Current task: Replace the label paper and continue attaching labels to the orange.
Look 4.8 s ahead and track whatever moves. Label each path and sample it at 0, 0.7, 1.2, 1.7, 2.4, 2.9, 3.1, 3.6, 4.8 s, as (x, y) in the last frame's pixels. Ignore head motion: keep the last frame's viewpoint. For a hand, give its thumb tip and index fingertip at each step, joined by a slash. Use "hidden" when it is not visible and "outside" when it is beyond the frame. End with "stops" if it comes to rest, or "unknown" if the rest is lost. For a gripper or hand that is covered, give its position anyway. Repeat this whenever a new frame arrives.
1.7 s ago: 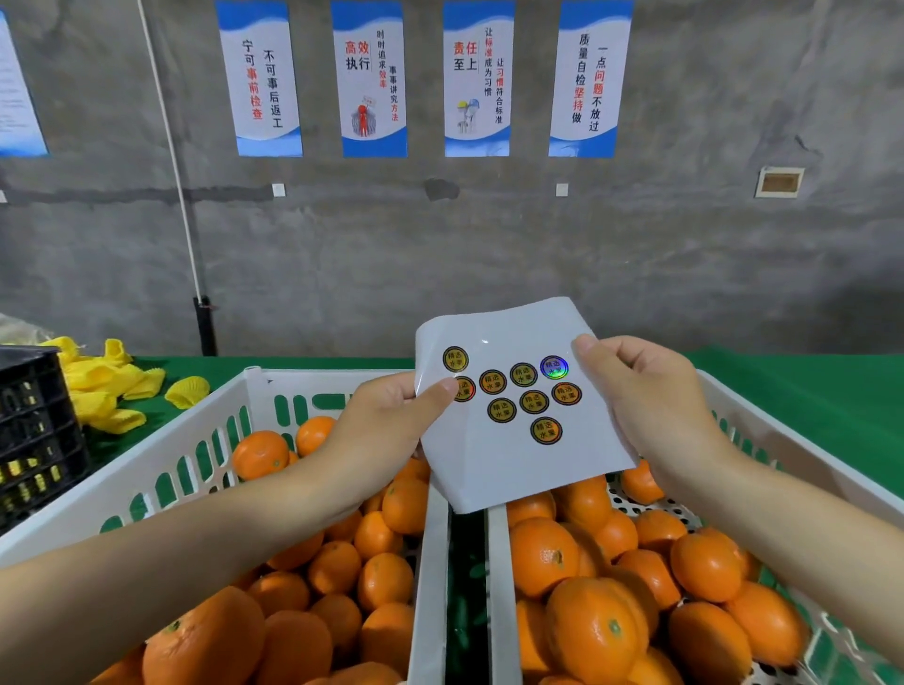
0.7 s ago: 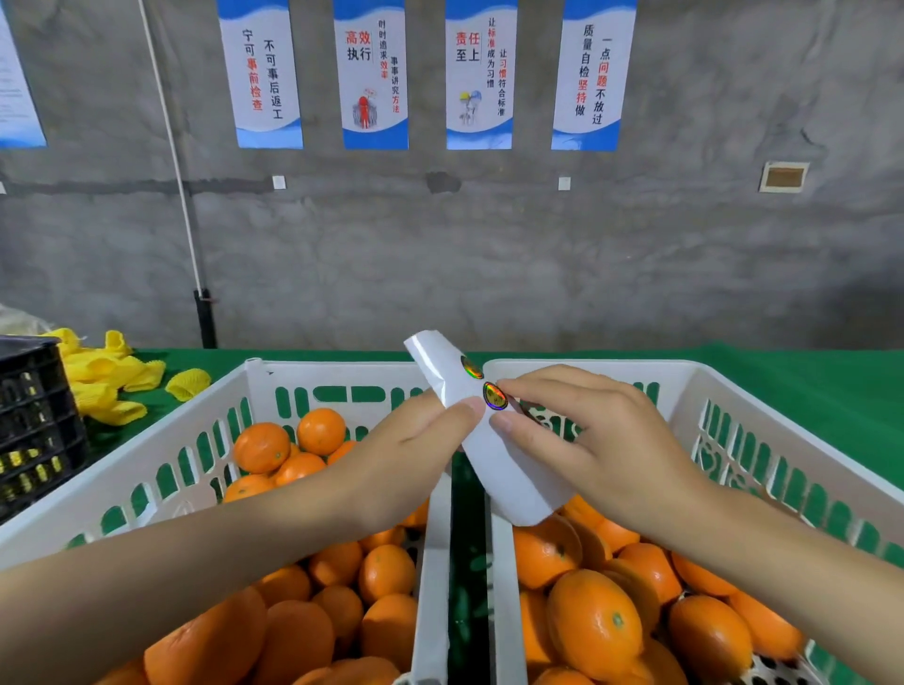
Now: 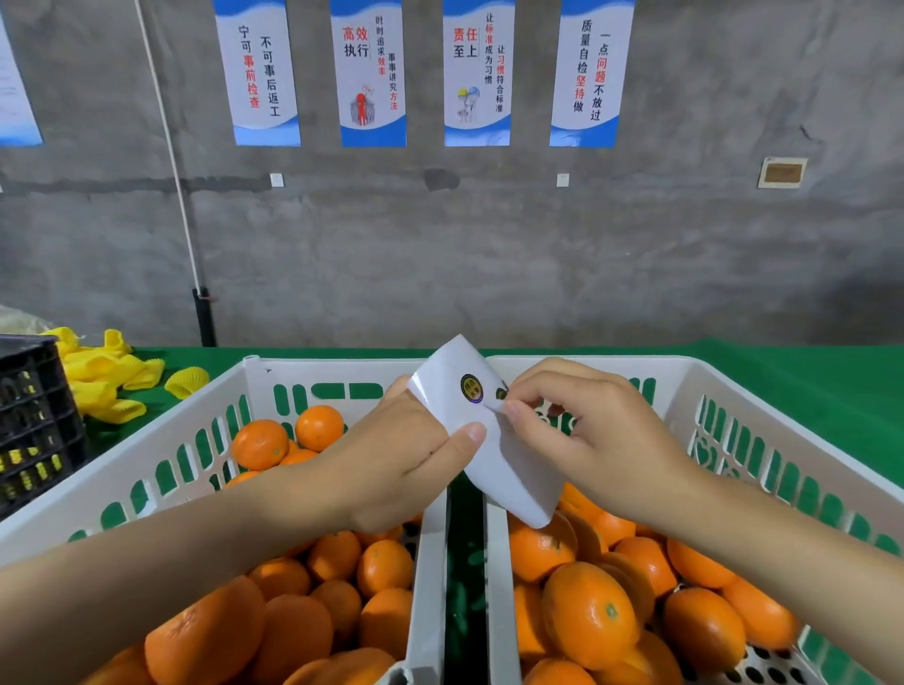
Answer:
white label sheet: (490, 431) (541, 548) (661, 606) (639, 605) (636, 613) (620, 581) (633, 603) (649, 615) (636, 502)
orange: hidden hidden hidden (349, 548) (468, 443) (472, 440) (469, 439) (467, 439) (501, 445)
round holographic sticker: (500, 401) (531, 350) (490, 448) (489, 440) (516, 409) (527, 399) (517, 410) (498, 421) (532, 445)
round holographic sticker: (472, 388) (543, 428) (560, 508) (547, 499) (544, 485) (555, 450) (552, 461) (554, 476) (610, 382)
left hand: (484, 420)/(495, 462) (486, 401)/(519, 457) unknown
right hand: (511, 402)/(503, 417) (543, 351)/(523, 376) (490, 441)/(482, 484) (491, 433)/(483, 462) (528, 400)/(513, 414) (541, 390)/(531, 397) (523, 399)/(520, 411) (498, 394)/(497, 434) (578, 317)/(565, 377)

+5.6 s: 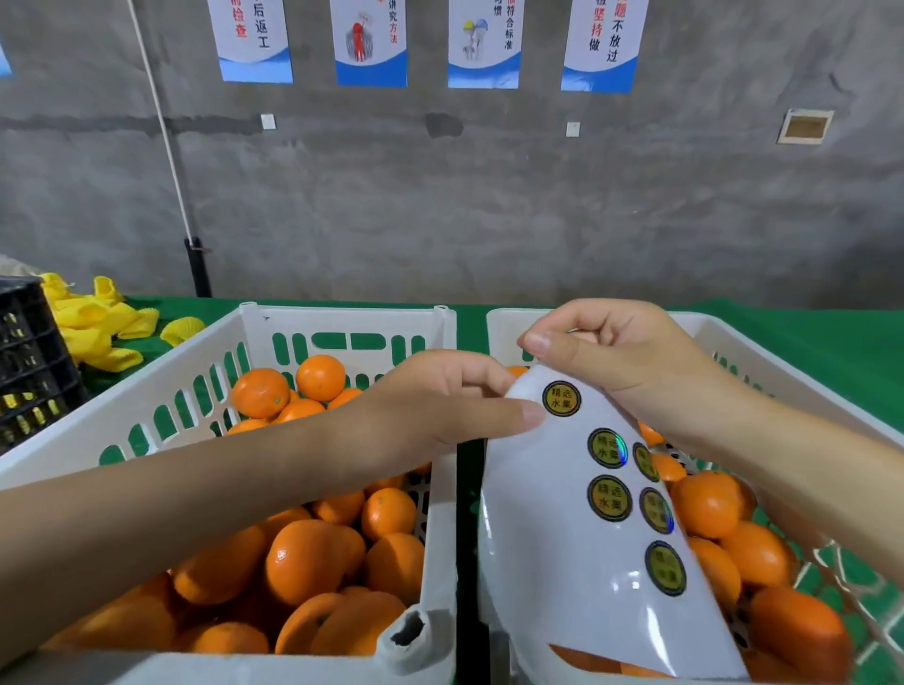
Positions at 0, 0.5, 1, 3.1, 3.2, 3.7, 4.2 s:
white label sheet: (593, 530) (518, 421) (551, 455) (606, 529) (605, 520) (606, 471) (595, 485)
orange: (307, 562) (307, 562) (307, 562) (341, 477) (370, 408) (475, 379) (481, 388)
round holographic sticker: (561, 398) (506, 342) (517, 370) (518, 355) (524, 358) (546, 333) (522, 355)
left hand: (538, 415)/(529, 420) (481, 354)/(462, 349) (489, 373)/(499, 313) (377, 464)/(334, 455) (408, 389)/(359, 412) (508, 401)/(487, 332) (519, 425)/(509, 343)
right hand: (531, 333)/(519, 344) (514, 373)/(509, 339) (518, 382)/(512, 372) (528, 343)/(523, 376) (539, 348)/(528, 371) (559, 323)/(554, 337) (530, 355)/(521, 349)

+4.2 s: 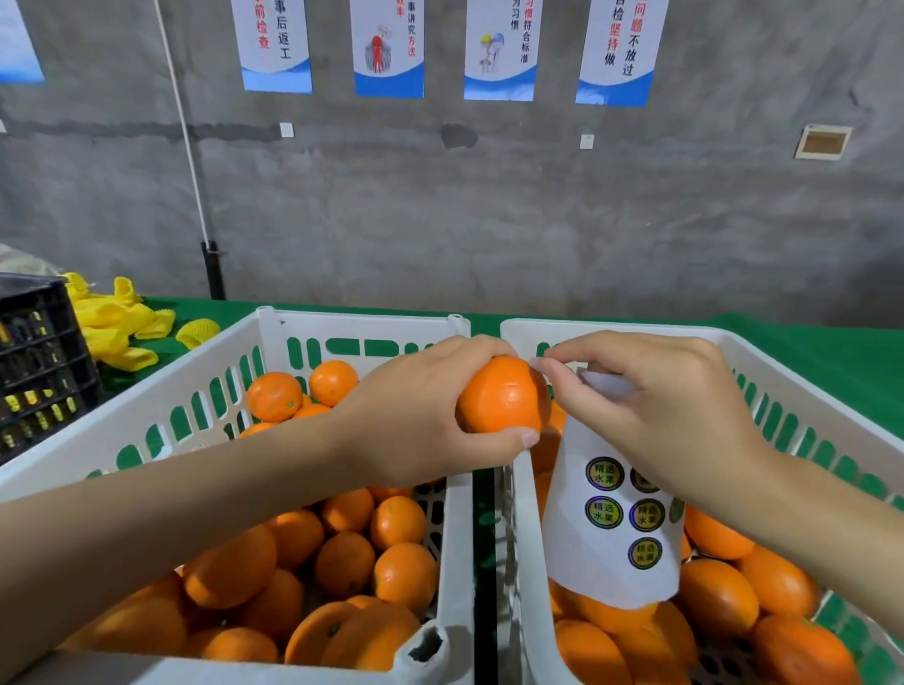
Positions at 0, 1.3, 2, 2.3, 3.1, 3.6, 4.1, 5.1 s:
white label sheet: (614, 501) (605, 471) (533, 439) (516, 399) (513, 453) (522, 464) (540, 462) (572, 553)
round holographic sticker: hidden hidden (541, 384) (519, 359) (529, 388) (525, 395) (565, 322) (512, 394)
left hand: (537, 437)/(527, 354) (511, 441)/(545, 403) (525, 388)/(519, 405) (490, 357)/(514, 364) (518, 382)/(504, 417) (517, 386)/(516, 424) (529, 403)/(528, 446) unknown
right hand: (550, 367)/(540, 361) (614, 269)/(604, 280) (576, 315)/(575, 276) (536, 373)/(530, 345) (531, 400)/(513, 390) (535, 397)/(515, 403) (585, 318)/(558, 329) (523, 384)/(536, 431)

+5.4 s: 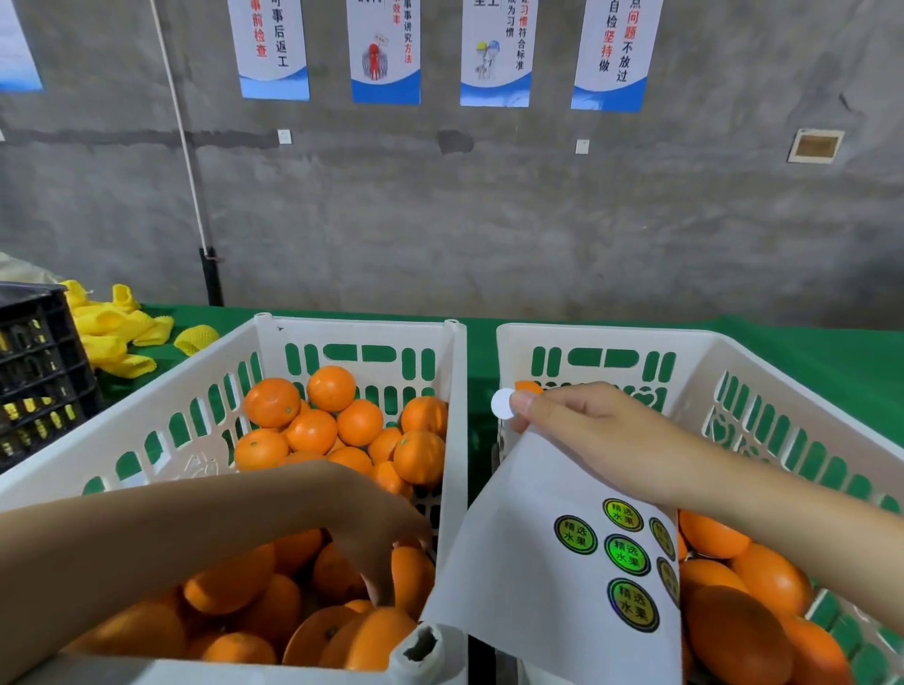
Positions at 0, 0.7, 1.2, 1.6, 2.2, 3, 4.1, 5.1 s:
white label sheet: (572, 558) (574, 565) (563, 536) (550, 529) (546, 546) (575, 540) (548, 476) (513, 352)
orange: (402, 524) (398, 440) (489, 392) (480, 392) (480, 380) (477, 366) (700, 538) (700, 538)
round holographic sticker: (504, 404) (506, 402) (537, 383) (526, 380) (516, 379) (507, 360) (707, 530) (707, 530)
round holographic sticker: hidden hidden hidden hidden hidden hidden (546, 437) (509, 361)
right hand: (513, 391)/(526, 430) (525, 385)/(522, 426) (541, 371)/(527, 384) (527, 371)/(527, 380) (527, 374)/(508, 394) (553, 348)/(509, 367) (561, 326)/(554, 321) (525, 388)/(521, 355)

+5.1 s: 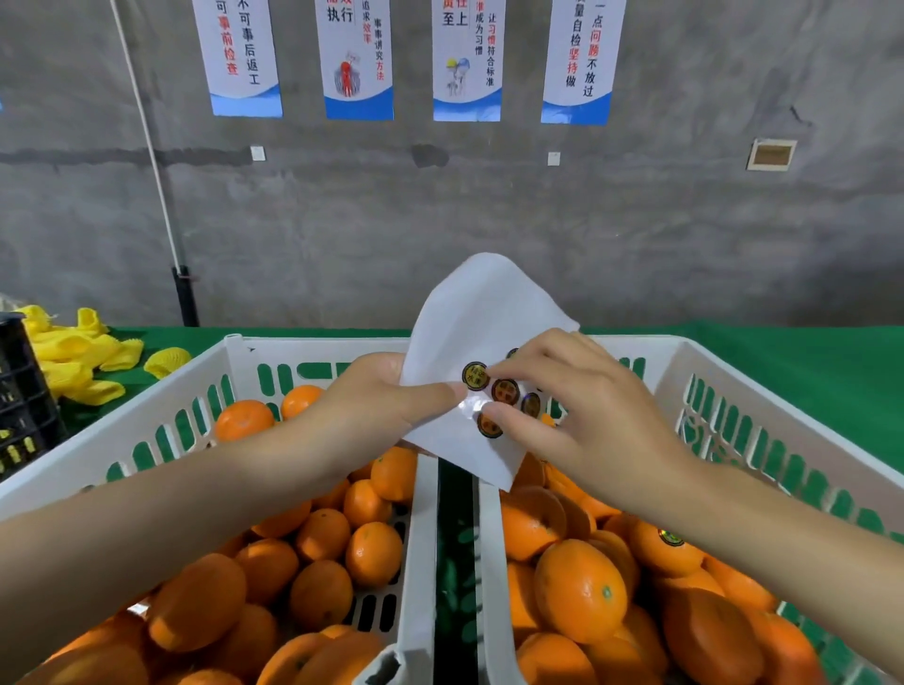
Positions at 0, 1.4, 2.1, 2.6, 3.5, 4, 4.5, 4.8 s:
white label sheet: (480, 367) (485, 464) (489, 463) (501, 457) (567, 542) (561, 548) (568, 520) (580, 482)
orange: hidden hidden hidden (275, 518) (275, 518) (277, 507) (374, 326) (471, 374)
round holographic sticker: (476, 376) (494, 415) (498, 422) (524, 342) (496, 364) (485, 377) (508, 351) (536, 335)
left hand: (464, 381)/(468, 380) (473, 382)/(489, 423) (481, 393)/(494, 423) (475, 397)/(488, 418) (393, 423)/(378, 434) (278, 537)/(317, 468) (413, 342)/(380, 293) (491, 400)/(476, 329)
right hand: (491, 402)/(488, 370) (499, 418)/(488, 437) (502, 429)/(500, 460) (541, 339)/(523, 356) (508, 351)/(478, 415) (502, 365)/(478, 430) (531, 343)/(511, 374) (551, 323)/(544, 343)

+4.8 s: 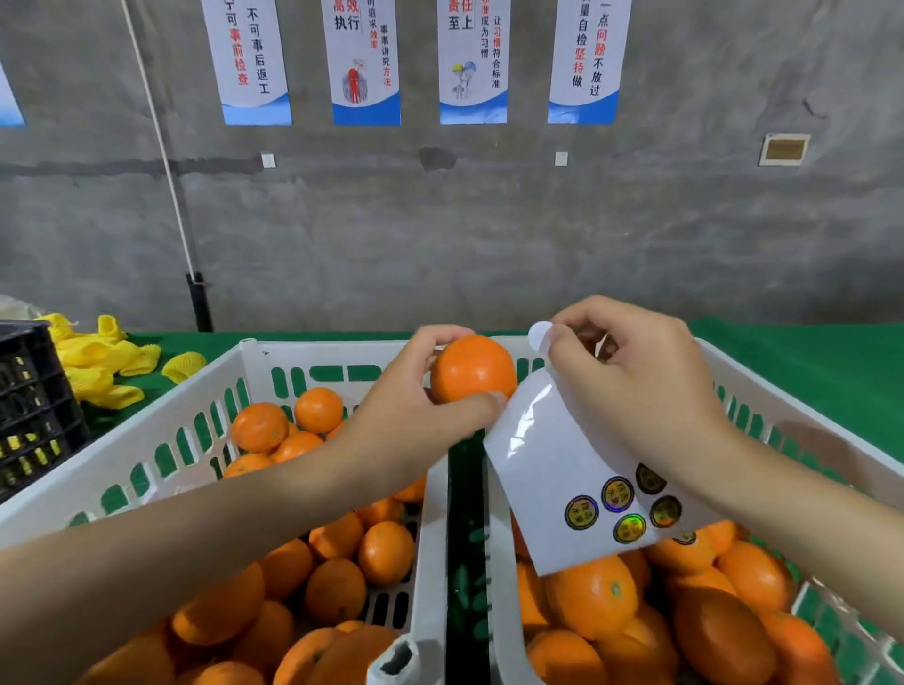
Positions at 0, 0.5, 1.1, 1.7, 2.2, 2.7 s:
white label sheet: (586, 480) (594, 498) (573, 502) (589, 519) (579, 498) (488, 385)
orange: (473, 374) (484, 397) (494, 402) hidden hidden hidden
round holographic sticker: (541, 336) (511, 376) (519, 385) hidden hidden hidden
left hand: (497, 401)/(482, 331) (510, 430)/(494, 347) (522, 445)/(499, 345) (504, 456)/(543, 477) (550, 483)/(530, 500) (480, 377)/(488, 431)
right hand: (556, 324)/(549, 344) (518, 373)/(513, 377) (554, 362)/(587, 410) (539, 361)/(593, 402) (563, 305)/(611, 382) (511, 385)/(504, 375)

